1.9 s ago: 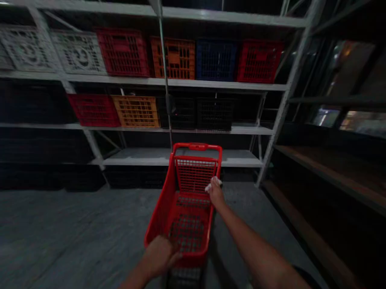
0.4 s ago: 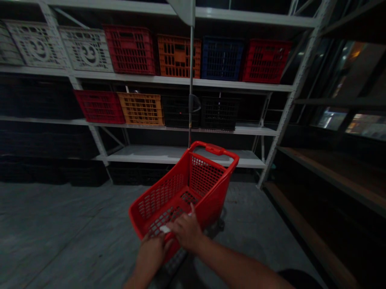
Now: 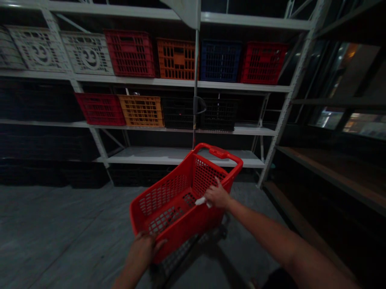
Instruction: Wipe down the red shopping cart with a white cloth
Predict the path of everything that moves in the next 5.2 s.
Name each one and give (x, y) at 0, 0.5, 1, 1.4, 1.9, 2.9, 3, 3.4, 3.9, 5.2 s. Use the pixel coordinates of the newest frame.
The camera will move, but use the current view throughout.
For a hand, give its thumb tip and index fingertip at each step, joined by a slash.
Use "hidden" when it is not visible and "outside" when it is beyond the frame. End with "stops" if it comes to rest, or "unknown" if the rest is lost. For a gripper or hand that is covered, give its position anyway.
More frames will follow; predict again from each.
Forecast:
red shopping cart: (185, 206) (184, 207) (184, 204) (185, 204) (184, 203) (177, 208) (175, 208) (171, 208) (171, 203) (180, 194)
white cloth: (203, 201) (225, 182) (213, 194) (239, 181) (231, 191) (238, 178) (238, 180) (226, 179) (217, 195) (216, 163)
left hand: (163, 237)/(155, 242) (160, 233)/(152, 237) (184, 206)/(180, 207) (183, 208)/(179, 210) (179, 209)/(176, 211) (187, 205)/(185, 203) (208, 200)/(207, 192) (222, 201)/(215, 206) (213, 203)/(209, 209) (217, 204)/(207, 207)
right hand: (207, 198)/(206, 198) (228, 181)/(226, 180) (216, 192)/(215, 189) (243, 179)/(236, 173) (231, 189)/(230, 186) (244, 176)/(241, 170) (240, 184)/(241, 175) (229, 183)/(223, 177) (225, 209)/(215, 203) (220, 165)/(218, 170)

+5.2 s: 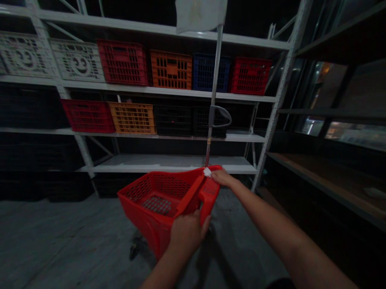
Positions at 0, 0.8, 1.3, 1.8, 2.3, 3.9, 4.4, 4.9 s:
red shopping cart: (169, 207) (173, 206) (176, 202) (179, 200) (177, 203) (177, 204) (173, 204) (169, 205)
white cloth: (207, 172) (202, 179) (197, 185) (193, 191) (215, 191) (228, 192) (219, 190) (209, 188)
left hand: (207, 217)/(198, 220) (191, 218)/(184, 221) (186, 218)/(181, 216) (187, 209)/(181, 205) (179, 206)/(169, 207) (183, 209)/(182, 197) (218, 202)/(213, 196) (211, 212)/(207, 200)

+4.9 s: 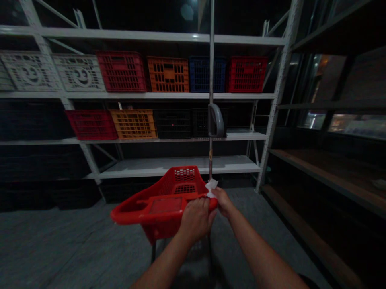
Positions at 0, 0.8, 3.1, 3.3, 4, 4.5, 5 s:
red shopping cart: (173, 206) (180, 205) (197, 212) (197, 212) (198, 211) stops
white cloth: (211, 188) (201, 166) (169, 197) (172, 182) (173, 199) (192, 206) (177, 208)
left hand: (214, 212)/(209, 200) (202, 223)/(197, 211) (171, 228)/(156, 229) (171, 228)/(157, 230) (172, 220)/(156, 222) (170, 216)/(154, 219) (169, 212)/(154, 215)
right hand: (209, 189)/(207, 188) (207, 158)/(203, 156) (166, 207)/(167, 193) (168, 185)/(172, 176) (175, 202)/(173, 207) (197, 214)/(196, 215) (176, 214)/(173, 203)

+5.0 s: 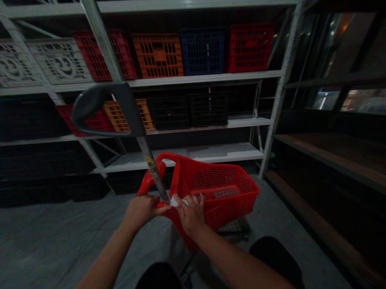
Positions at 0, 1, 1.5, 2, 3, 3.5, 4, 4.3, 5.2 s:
white cloth: (177, 201) (196, 191) (246, 189) (242, 193) (186, 245) (209, 267) (216, 265) (208, 256) (199, 252)
left hand: (169, 205)/(155, 208) (176, 198)/(162, 201) (175, 201)/(161, 204) (171, 204)/(159, 205) (194, 247)/(188, 222) (205, 256)/(203, 258) (210, 267)/(211, 256) (204, 249)/(204, 243) (188, 240)/(197, 250)
right hand: (176, 207)/(173, 196) (200, 196)/(197, 193) (251, 186)/(246, 186) (248, 192)/(243, 191) (193, 240)/(185, 239) (206, 185)/(209, 188) (204, 184)/(205, 186) (206, 193)/(204, 194) (223, 241)/(224, 213)

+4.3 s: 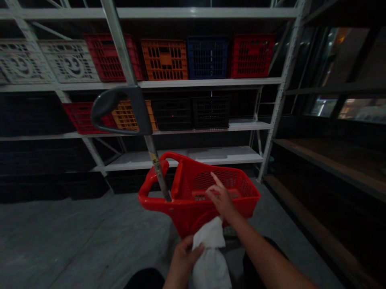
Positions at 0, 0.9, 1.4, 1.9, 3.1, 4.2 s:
white cloth: (210, 254) (201, 249) (220, 180) (182, 201) (237, 197) (177, 191)
left hand: (206, 246)/(206, 241) (190, 237)/(199, 247) (164, 208)/(164, 203) (161, 194)/(157, 200) (163, 191)/(158, 198) (164, 186)/(158, 193)
right hand: (208, 192)/(206, 194) (224, 240)/(225, 213) (219, 197)/(213, 180) (183, 206)/(183, 201) (238, 199)/(234, 198) (178, 199)/(176, 190)

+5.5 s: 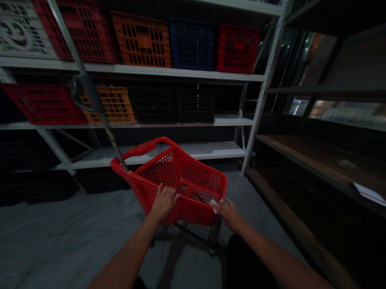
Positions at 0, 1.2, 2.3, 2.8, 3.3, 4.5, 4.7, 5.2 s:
red shopping cart: (178, 186) (173, 190) (170, 194) (174, 191) hidden (170, 201) (176, 196) (179, 197)
white cloth: (214, 205) (209, 209) (218, 194) (200, 218) (205, 200) (194, 201) (188, 229) (196, 192)
left hand: (179, 195)/(177, 194) (198, 218)/(193, 214) (189, 225)/(185, 222) (184, 213)/(181, 218) unknown
right hand: (220, 210)/(212, 204) (207, 224)/(199, 217) (217, 203)/(208, 198) (191, 235)/(184, 222) (207, 204)/(200, 199) (182, 216)/(177, 213) (173, 255)/(164, 242) (198, 195)/(196, 195)

